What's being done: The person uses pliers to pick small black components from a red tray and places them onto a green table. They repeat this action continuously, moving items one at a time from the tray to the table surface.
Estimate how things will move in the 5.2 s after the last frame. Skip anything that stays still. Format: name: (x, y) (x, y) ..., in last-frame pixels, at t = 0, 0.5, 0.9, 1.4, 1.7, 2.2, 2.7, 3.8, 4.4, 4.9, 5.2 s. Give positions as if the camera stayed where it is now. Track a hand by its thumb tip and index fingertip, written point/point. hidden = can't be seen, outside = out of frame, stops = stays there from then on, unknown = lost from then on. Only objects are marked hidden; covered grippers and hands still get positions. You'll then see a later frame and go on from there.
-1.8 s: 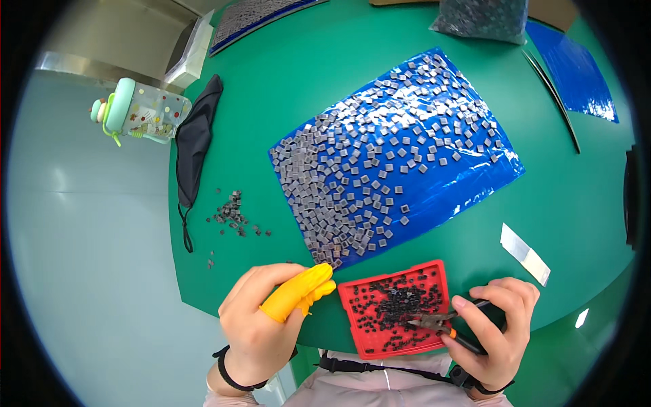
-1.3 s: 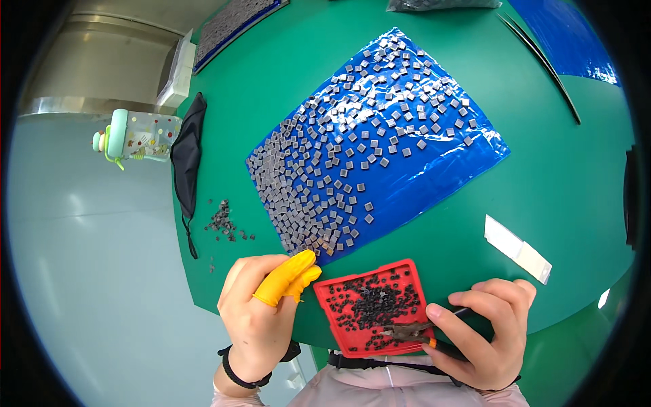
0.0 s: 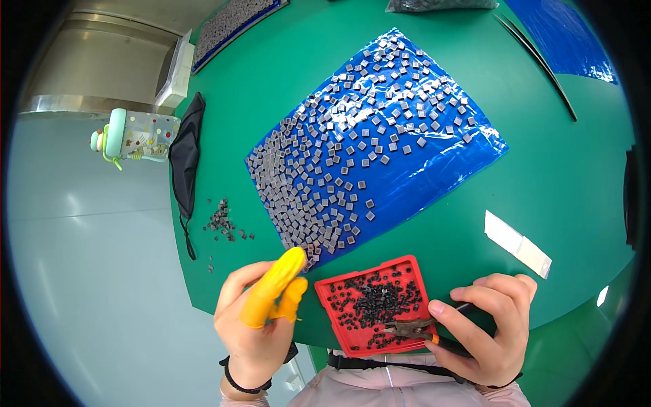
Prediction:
black and orange pliers: (431, 329) (431, 327) (431, 326) (431, 325) (431, 324) (431, 324) (432, 323) (399, 355) (407, 353) (406, 363) (402, 366)
small black component: hidden hidden hidden hidden hidden hidden (281, 265) (356, 347) (376, 343) (377, 358) (372, 364)
left hand: (298, 285)/(293, 264) (310, 291)/(311, 263) (308, 289)/(306, 260) (299, 293)/(307, 261) (313, 294)/(317, 266) (250, 281)/(236, 254) (259, 273)/(265, 258) (344, 348)/(343, 329) (361, 337)/(363, 321) (373, 363)/(372, 344) (370, 368)/(362, 356)

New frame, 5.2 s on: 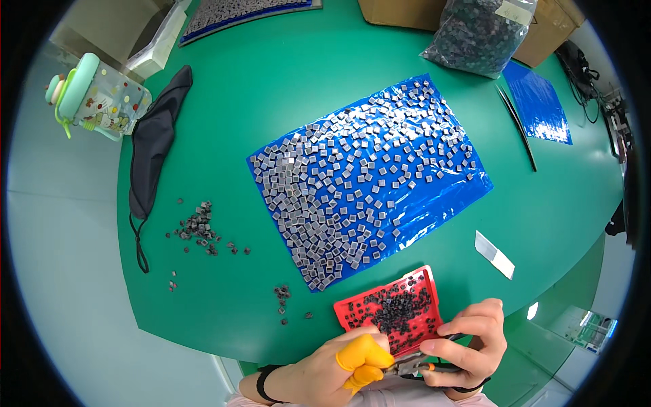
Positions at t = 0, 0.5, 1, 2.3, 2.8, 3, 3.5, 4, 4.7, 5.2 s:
black and orange pliers: (428, 360) (437, 362) (437, 361) (438, 316) (475, 259) stops
small black component: (386, 370) (399, 372) (393, 370) hidden hidden hidden (368, 369) hidden hidden hidden
left hand: (383, 375)/(375, 366) (380, 371)/(377, 362) (380, 367)/(378, 352) (346, 364)/(346, 346) (350, 348)/(360, 341) (355, 357)/(365, 348) (346, 366)/(348, 354) (273, 308)/(272, 292) (266, 310)/(266, 296) (271, 313)/(271, 299)
right hand: (410, 374)/(425, 346) (416, 376)/(432, 342) (414, 374)/(432, 342) (433, 336)/(448, 298) (435, 319)/(493, 256) (417, 372)/(440, 350) (376, 370)/(372, 367) (374, 331)/(372, 304) (389, 291)/(371, 278) (389, 289)/(367, 272)

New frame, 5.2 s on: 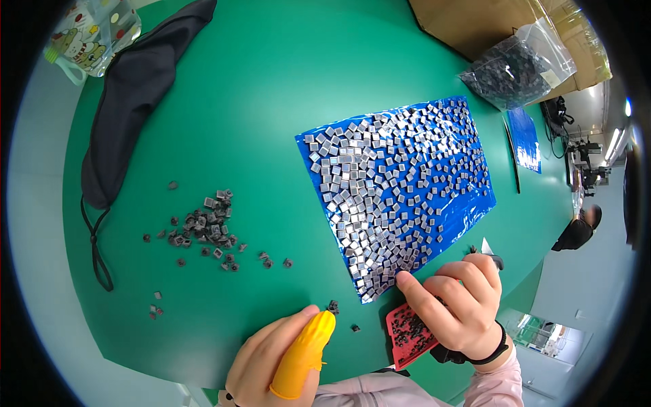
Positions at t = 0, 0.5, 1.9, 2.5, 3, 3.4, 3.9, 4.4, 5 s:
black and orange pliers: (485, 258) (485, 258) (485, 258) (485, 258) (485, 258) (482, 270) (468, 340) (468, 343) (467, 348)
small black component: hidden hidden hidden hidden hidden (411, 365) (423, 356) (428, 360) (430, 363)
left hand: (313, 335)/(318, 321) (312, 336)/(319, 320) (310, 327)/(306, 316) (315, 343)/(323, 330) (376, 396)/(374, 389) (390, 372)/(389, 332) (400, 363)/(365, 305) (402, 367)/(375, 317) (416, 361)/(408, 332)
right hand: (422, 291)/(408, 277) (425, 303)/(411, 272) (422, 296)/(410, 269) (427, 299)/(417, 272) (472, 297)/(494, 265) (469, 291)/(487, 260) (437, 361)/(454, 323) (436, 364)/(454, 324) (434, 366)/(451, 330)

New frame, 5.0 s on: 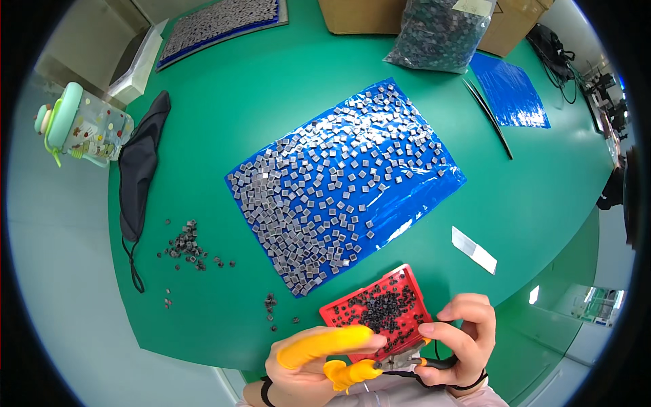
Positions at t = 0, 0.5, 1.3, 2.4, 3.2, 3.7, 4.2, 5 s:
black and orange pliers: (423, 354) (417, 359) (417, 359) (426, 317) (423, 323) (428, 315) (429, 309) (383, 286)
left hand: (362, 360)/(349, 328) (366, 371)/(363, 361) (363, 372)/(355, 357) (300, 313)/(306, 284) (296, 294)/(302, 271) (229, 310)/(225, 289) (257, 313)/(248, 298) (259, 315)/(251, 303)
right hand: (402, 370)/(422, 331) (399, 374)/(418, 341) (398, 376)/(416, 337) (423, 337)/(435, 304) (420, 341)/(428, 311) (423, 337)/(435, 301) (424, 330)/(440, 291) (393, 306)/(396, 273)

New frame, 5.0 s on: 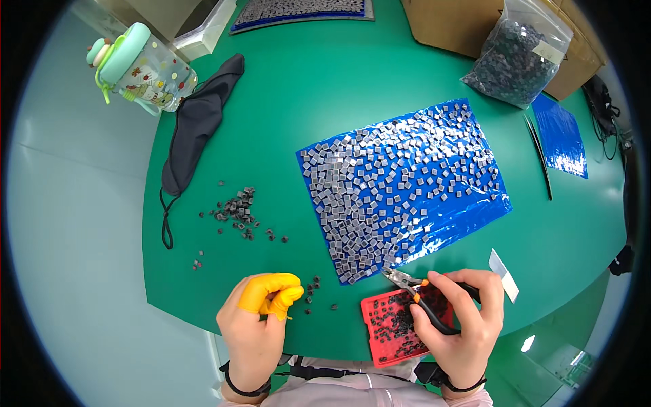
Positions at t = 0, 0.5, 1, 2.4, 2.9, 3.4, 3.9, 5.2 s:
black and orange pliers: (421, 290) (428, 294) (427, 283) (428, 321) (414, 349) (416, 354) (419, 356) (415, 366)
small black component: hidden hidden hidden hidden (361, 346) (363, 353) (367, 356) (370, 368)
left hand: (290, 295)/(287, 282) (307, 314)/(304, 294) (312, 316)/(314, 296) (343, 341)/(343, 326) (330, 346)/(332, 328) (333, 341)/(343, 327) (354, 349)/(348, 336) (364, 362)/(366, 357)
right hand: (422, 311)/(436, 280) (427, 316)/(442, 285) (426, 304)/(442, 272) (415, 344)/(442, 303) (394, 368)/(425, 331) (393, 372)/(429, 336) (394, 371)/(432, 340) (395, 380)/(418, 345)

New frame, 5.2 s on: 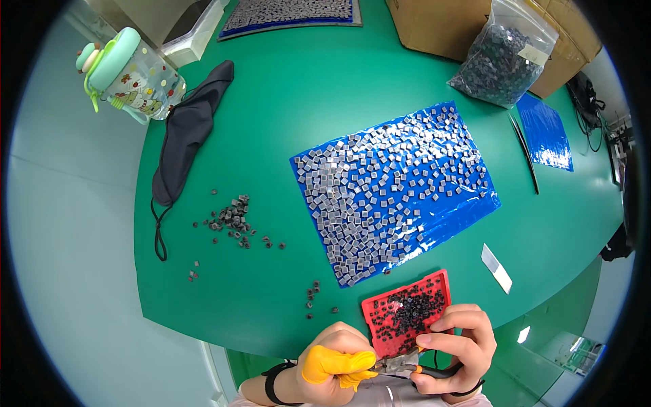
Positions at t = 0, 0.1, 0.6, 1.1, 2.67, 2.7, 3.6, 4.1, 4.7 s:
black and orange pliers: (418, 361) (418, 361) (420, 360) (424, 361) (434, 358) stops
small black component: (374, 367) (374, 367) (373, 364) (378, 366) (388, 365) (392, 366) (384, 368) (390, 367) (388, 362)
left hand: (368, 362)/(369, 357) (369, 364)/(371, 355) (368, 367)/(365, 353) (375, 365)/(366, 365) (383, 357)/(379, 341) (383, 357)/(378, 342) (373, 365)/(374, 353) (376, 359)/(386, 347) (383, 366)/(383, 355)
right hand: (400, 377)/(420, 341) (400, 376)/(420, 340) (402, 374)/(424, 341) (406, 375)/(431, 342) (413, 372)/(440, 338) stops

